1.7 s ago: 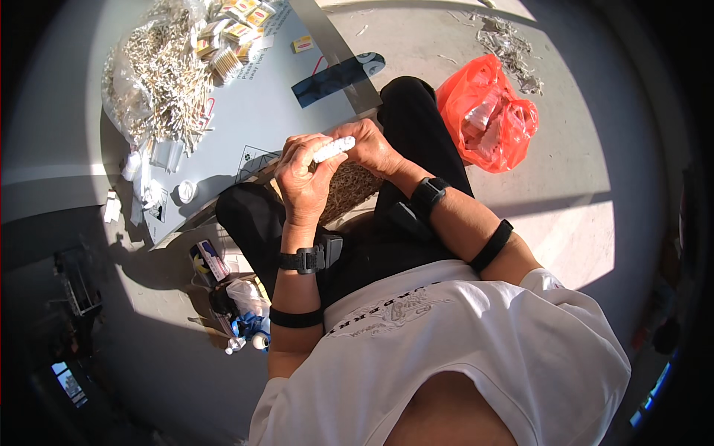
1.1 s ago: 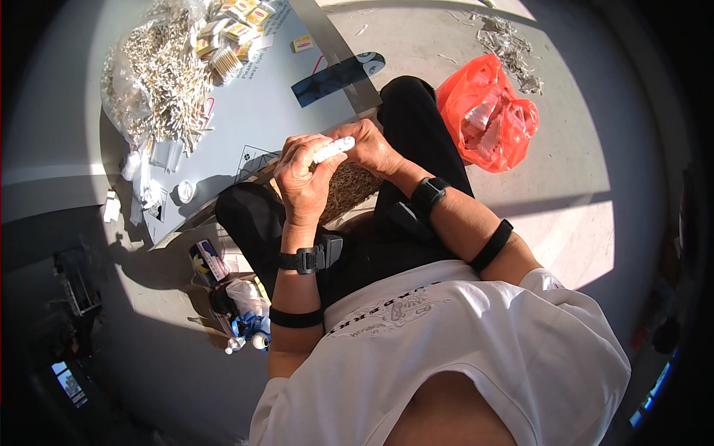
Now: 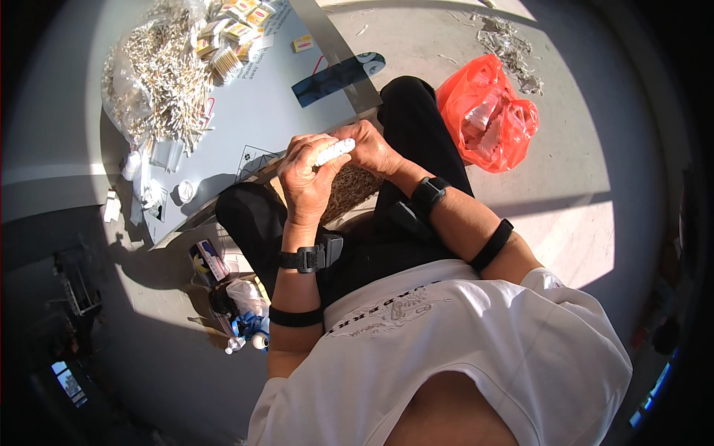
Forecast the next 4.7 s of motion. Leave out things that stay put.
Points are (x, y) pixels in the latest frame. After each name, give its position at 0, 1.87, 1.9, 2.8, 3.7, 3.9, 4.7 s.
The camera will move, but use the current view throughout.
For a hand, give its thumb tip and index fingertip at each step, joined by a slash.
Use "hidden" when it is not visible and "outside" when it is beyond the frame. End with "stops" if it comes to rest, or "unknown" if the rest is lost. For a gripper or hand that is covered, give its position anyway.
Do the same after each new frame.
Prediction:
clear bag of cotton swabs with yellow label: (334, 152) (332, 151) (332, 151) (316, 127) (326, 139) (311, 129) (303, 121)
left hand: (347, 155)/(335, 142) (338, 157)/(325, 143) (339, 157)/(326, 143) (298, 108)/(294, 106) (329, 94)/(312, 72) (285, 110)/(281, 111) (296, 141)/(298, 145)
right hand: (330, 161)/(325, 152) (330, 166)/(322, 152) (330, 166)/(322, 152) (329, 138)/(324, 146) (330, 144)/(326, 149) (330, 139)/(327, 145) (337, 139)/(338, 145)

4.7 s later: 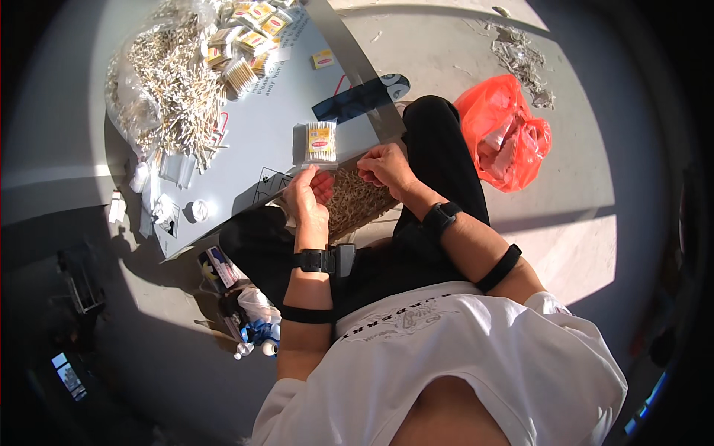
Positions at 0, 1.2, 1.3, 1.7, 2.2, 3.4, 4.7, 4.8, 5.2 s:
clear bag of cotton swabs with yellow label: (320, 143) (330, 152) (327, 155) (336, 170) (331, 178) (333, 159) (334, 172) stops
left hand: (313, 163)/(315, 167) (355, 164)/(317, 148) (351, 159)/(314, 145) (352, 165)/(327, 150) (351, 170)/(322, 157) (314, 168)/(310, 171) (348, 170)/(325, 159) stops
right hand: (355, 163)/(356, 168) (344, 112)/(324, 130) (342, 117)/(320, 134) (340, 120)/(323, 145) (340, 118)/(321, 150) (356, 115)/(340, 137) (340, 116)/(333, 146) stops

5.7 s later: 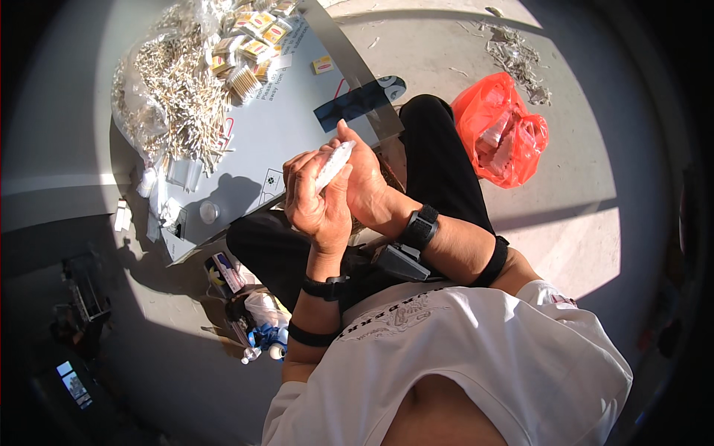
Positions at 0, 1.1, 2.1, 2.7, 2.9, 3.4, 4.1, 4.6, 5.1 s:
left hand: (345, 162)/(328, 154) (333, 167)/(322, 164) (348, 163)/(327, 156) (350, 166)/(328, 162) (348, 163)/(325, 158) (352, 162)/(332, 152) (319, 181)/(316, 167) (324, 177)/(318, 166) (323, 183)/(316, 167)

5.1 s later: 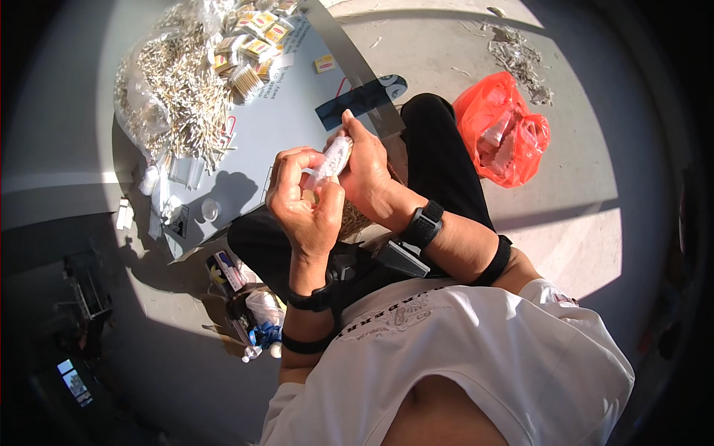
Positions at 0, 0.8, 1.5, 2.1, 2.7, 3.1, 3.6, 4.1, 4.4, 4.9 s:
left hand: (325, 180)/(318, 164) (344, 165)/(322, 156) (347, 162)/(323, 157) stops
right hand: (348, 112)/(343, 132) (348, 113)/(338, 134) (342, 112)/(340, 140) (341, 111)/(337, 139) stops

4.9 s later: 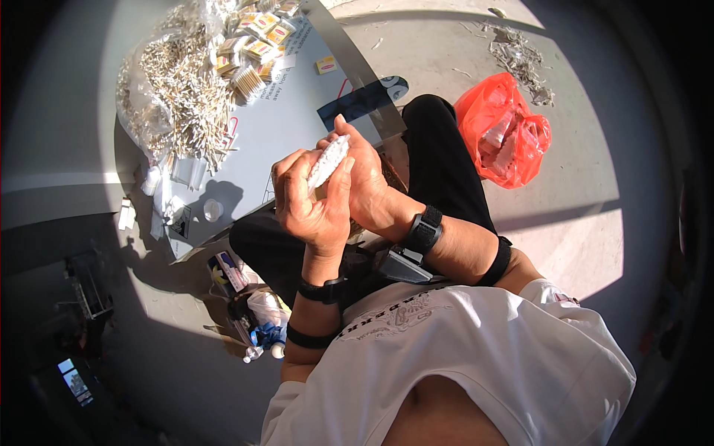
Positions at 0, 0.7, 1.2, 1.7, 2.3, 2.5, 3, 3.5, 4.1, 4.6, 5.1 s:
clear bag of cotton swabs with yellow label: (329, 163) (330, 162) (329, 160) (324, 158) (320, 154) (321, 153) (325, 147) (323, 150) (310, 142) (327, 162) (329, 174)
left hand: (349, 159)/(318, 152) (352, 156)/(321, 149) (347, 156)/(319, 151) (338, 148)/(317, 146) (301, 145)/(311, 154) (300, 145)/(310, 150) (308, 143)/(309, 162) (299, 138)/(306, 148) (313, 153)/(303, 147) (331, 170)/(313, 148) (327, 181)/(310, 161)
right hand: (340, 114)/(334, 139) (345, 114)/(336, 139) (346, 114)/(334, 139) (345, 108)/(335, 140) (326, 119)/(334, 145) (325, 119)/(334, 144) (333, 110)/(335, 136) (328, 113)/(335, 139) (332, 133)/(325, 103) (340, 171)/(328, 145) (343, 184)/(334, 158)

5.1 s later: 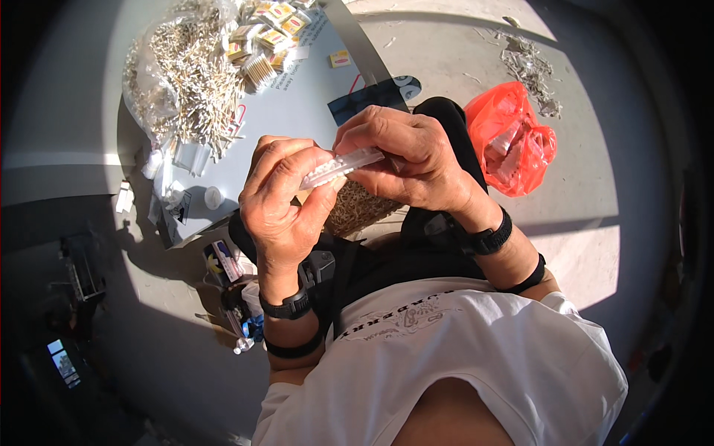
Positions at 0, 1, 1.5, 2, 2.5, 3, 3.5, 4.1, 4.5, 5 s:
clear bag of cotton swabs with yellow label: (341, 168) (355, 166) (356, 166) (339, 155) (348, 144) (347, 144) (345, 144) (347, 142) (347, 143) (350, 135)
left hand: (338, 174)/(323, 153) (339, 175)/(328, 156) (339, 174)/(329, 154) (326, 166)/(327, 139) (340, 150)/(338, 136) (343, 148)/(340, 137) (339, 147)/(339, 135) (333, 148)/(335, 132) (333, 149)/(334, 134) (332, 131)/(332, 127)
right hand: (355, 179)/(348, 152) (362, 181)/(354, 158) (366, 180)/(357, 154) (355, 165)/(346, 140) (354, 148)/(352, 135) (355, 148)/(351, 135) (357, 147)/(351, 134) (363, 143)/(354, 132) (364, 142)/(354, 131) (354, 120)/(350, 118)

